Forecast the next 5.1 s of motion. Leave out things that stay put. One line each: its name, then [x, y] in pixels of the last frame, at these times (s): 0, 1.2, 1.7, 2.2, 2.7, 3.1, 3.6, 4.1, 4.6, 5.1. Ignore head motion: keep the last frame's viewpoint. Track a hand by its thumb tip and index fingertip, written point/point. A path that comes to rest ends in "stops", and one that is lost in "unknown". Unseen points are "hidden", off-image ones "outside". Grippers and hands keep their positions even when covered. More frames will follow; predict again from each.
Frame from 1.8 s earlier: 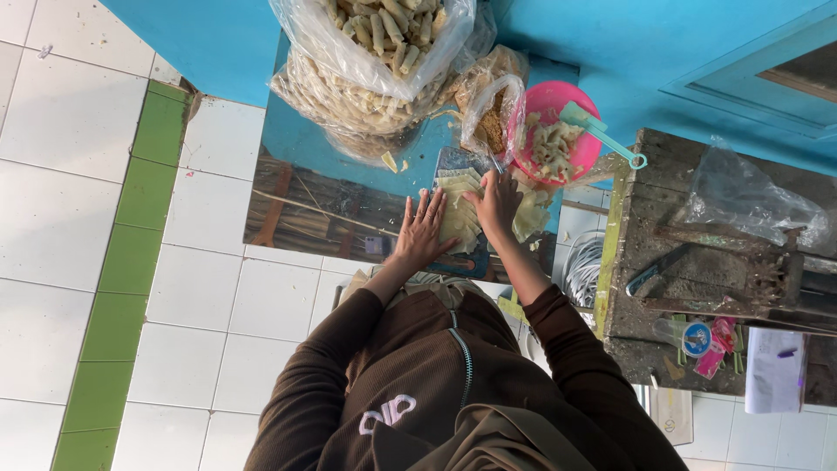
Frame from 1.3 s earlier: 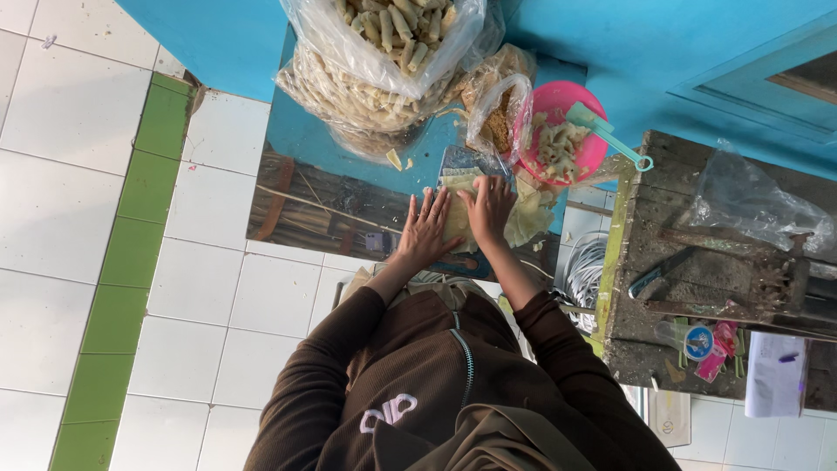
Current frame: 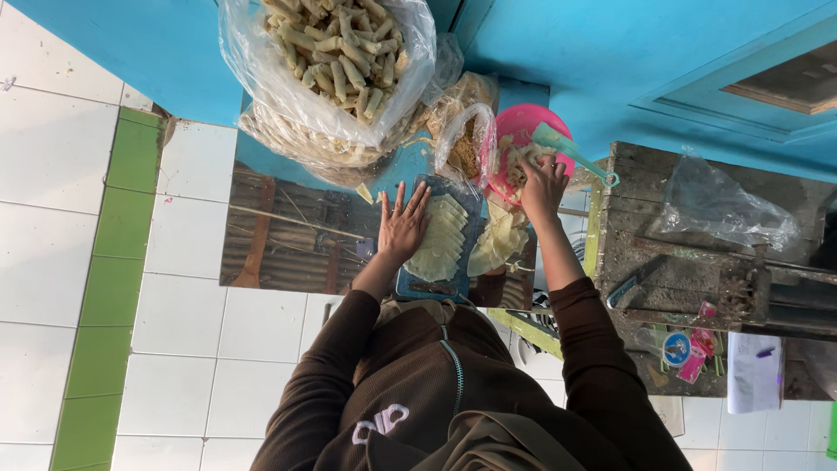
left hand: [429, 216]/[428, 187] [433, 212]/[432, 183] [434, 211]/[432, 181] [434, 213]/[433, 184] [435, 210]/[434, 181] [438, 210]/[434, 180] [441, 249]/[439, 213] [444, 263]/[428, 211] [446, 265]/[426, 208] [446, 259]/[423, 204]
right hand: [532, 181]/[520, 155] [473, 219]/[461, 210] [443, 185]/[463, 178] [454, 187]/[474, 180] [450, 178]/[465, 172] [449, 213]/[465, 208] [440, 243]/[455, 235] [435, 247]/[450, 231] [435, 217]/[441, 190] [463, 173]/[463, 163]

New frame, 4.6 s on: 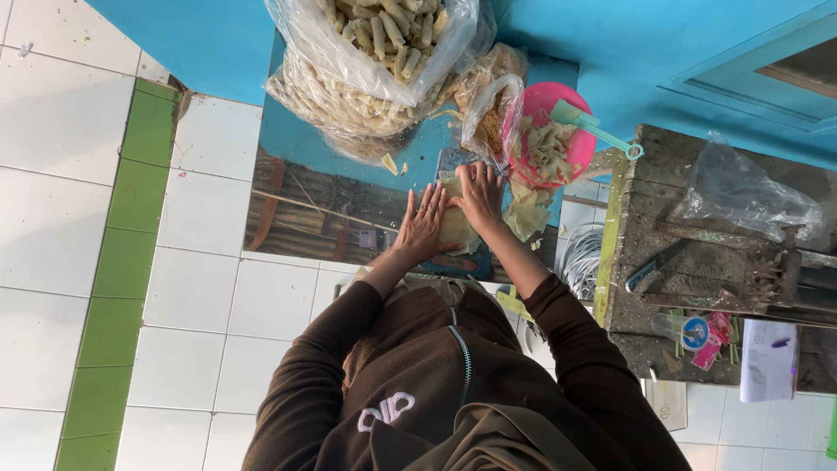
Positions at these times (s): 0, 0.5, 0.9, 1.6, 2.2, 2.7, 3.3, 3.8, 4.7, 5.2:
left hand: [460, 248]/[442, 190] [460, 242]/[439, 185] [448, 226]/[440, 189] [445, 237]/[446, 204] [443, 232]/[440, 196] [442, 233]/[440, 198] [436, 165]/[435, 150] [461, 102]/[437, 77] [416, 221]/[412, 207] [427, 240]/[416, 227]
right hand: [450, 199]/[459, 171] [482, 155]/[482, 144] [490, 161]/[494, 135] [486, 249]/[466, 233] [442, 265]/[463, 228] [471, 222]/[481, 224] [490, 170]/[498, 166] [506, 175]/[508, 171] [493, 171]/[495, 162] [488, 168]/[489, 162]

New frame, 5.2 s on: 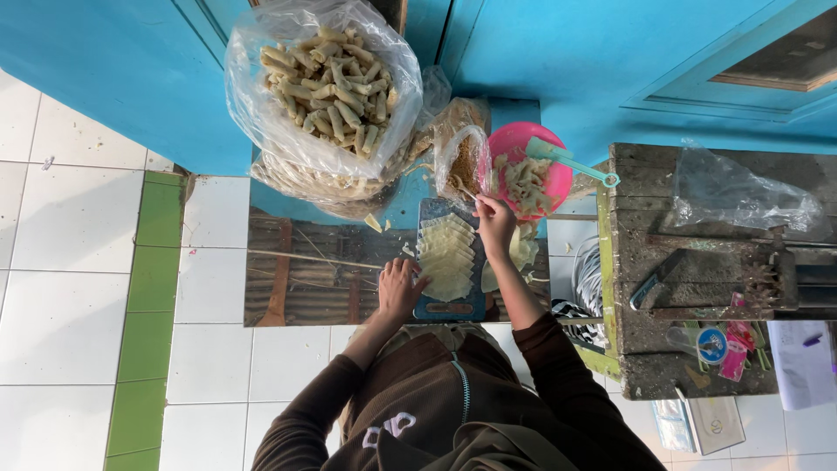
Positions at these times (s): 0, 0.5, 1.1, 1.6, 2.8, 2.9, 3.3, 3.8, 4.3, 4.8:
small wooden spoon: [467, 192] [470, 190] [471, 191] [466, 281] [473, 201] stops
left hand: [429, 279]/[416, 268] [428, 279]/[416, 268] [424, 282]/[417, 267] [432, 287]/[423, 271] [428, 278]/[420, 272] [429, 281]/[422, 272] [426, 297]/[426, 278] [432, 283]/[429, 277] [433, 289]/[433, 284] [438, 281]/[435, 278]
right hand: [478, 201]/[478, 195] [482, 200]/[481, 192] [489, 201]/[488, 197] [486, 289]/[482, 281] [479, 219]/[491, 205] [469, 251]/[481, 246] [456, 284]/[470, 278] [454, 300]/[452, 297] [455, 286]/[459, 284] [443, 294]/[452, 286]

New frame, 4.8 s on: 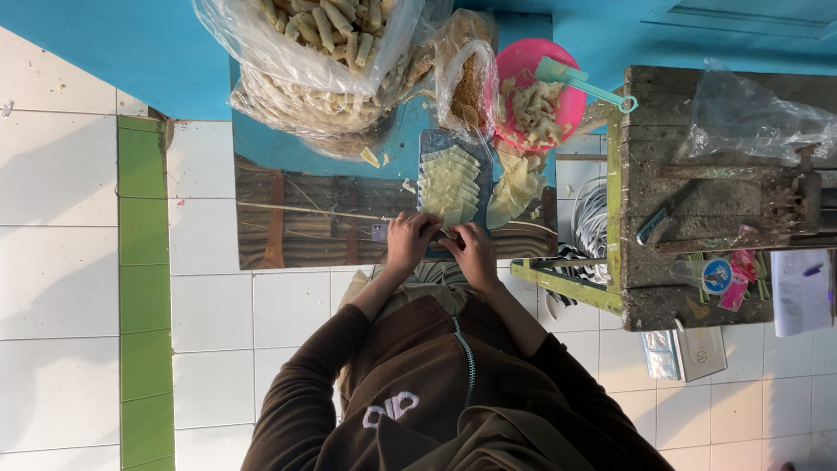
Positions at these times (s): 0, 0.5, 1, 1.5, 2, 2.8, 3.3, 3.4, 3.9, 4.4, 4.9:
pale spring roll wrapper: [443, 230] [446, 226] [445, 227] [443, 224] [446, 222] [447, 221] [447, 217] [448, 215] [455, 208] [411, 39] hidden
left hand: [440, 226]/[436, 223] [438, 226]/[435, 223] [438, 221]/[433, 219] [433, 227]/[434, 222] [435, 225]/[437, 219] [442, 218]/[435, 214] [441, 212]/[433, 206] [441, 211]/[435, 201] [437, 220]/[427, 211] [438, 216]/[429, 208] [445, 224]/[439, 216]
right hand: [444, 239]/[453, 230] [452, 226]/[459, 224] [456, 227]/[461, 226] [452, 232]/[454, 226] [452, 230]/[455, 214] [455, 224]/[456, 220] [453, 216]/[457, 212] [455, 220]/[453, 213] [470, 215]/[466, 201] [456, 70]/[458, 44] [483, 158]/[487, 145]

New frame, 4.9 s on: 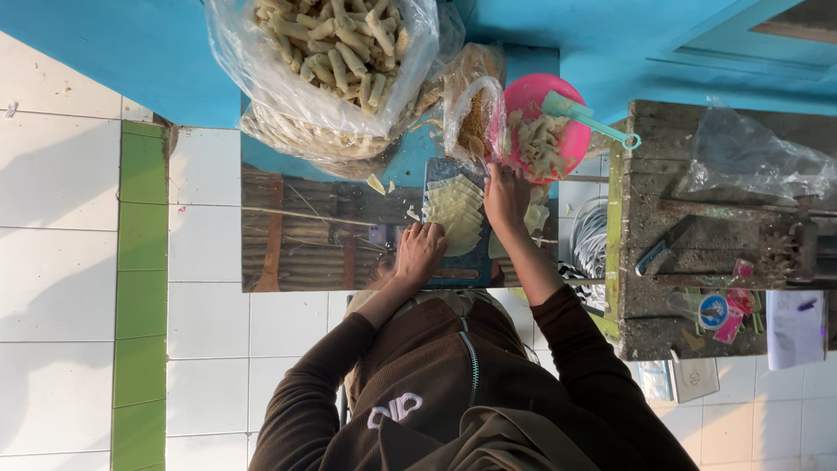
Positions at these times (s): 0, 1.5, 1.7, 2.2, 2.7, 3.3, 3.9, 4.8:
small wooden spoon: [481, 157] [466, 240] [463, 243] [463, 244] [485, 164] stops
left hand: [446, 243]/[440, 235] [445, 246]/[430, 218] [444, 245]/[428, 217] [434, 246]/[424, 221] [431, 249]/[428, 229] [431, 248]/[435, 239] [437, 241]/[439, 235] [437, 237]/[438, 230]
right hand: [486, 179]/[490, 166] [478, 250]/[478, 240] [478, 255]/[477, 248] [477, 250]/[476, 243] [477, 183]/[501, 175] [461, 236]/[471, 230] [446, 246]/[452, 227] [451, 237]/[455, 233]

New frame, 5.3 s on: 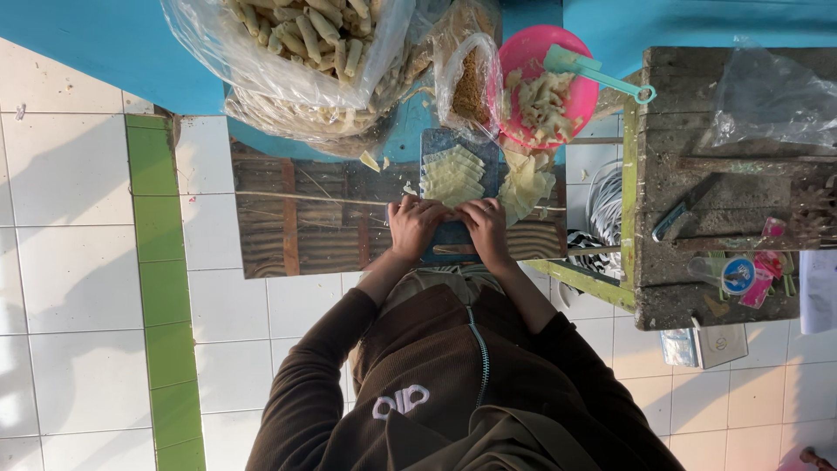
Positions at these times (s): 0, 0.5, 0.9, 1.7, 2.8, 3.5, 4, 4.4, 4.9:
small wooden spoon: [488, 133] [488, 133] [488, 133] hidden [474, 112] [471, 202] [488, 182] [486, 133] [486, 133]
left hand: [445, 212]/[446, 206] [442, 205]/[443, 201] [444, 204]/[437, 194] [442, 204]/[439, 192] [445, 206]/[442, 190] [449, 210]/[437, 185] [441, 208]/[433, 187] [442, 211]/[436, 190] [436, 219]/[442, 208]
right hand: [460, 214]/[461, 207] [458, 211]/[461, 204] [466, 207]/[456, 197] [474, 45]/[472, 22] [484, 120]/[487, 112] [485, 213]/[485, 202] [500, 197]/[503, 190] [485, 157]/[495, 156] [465, 208]/[476, 202]

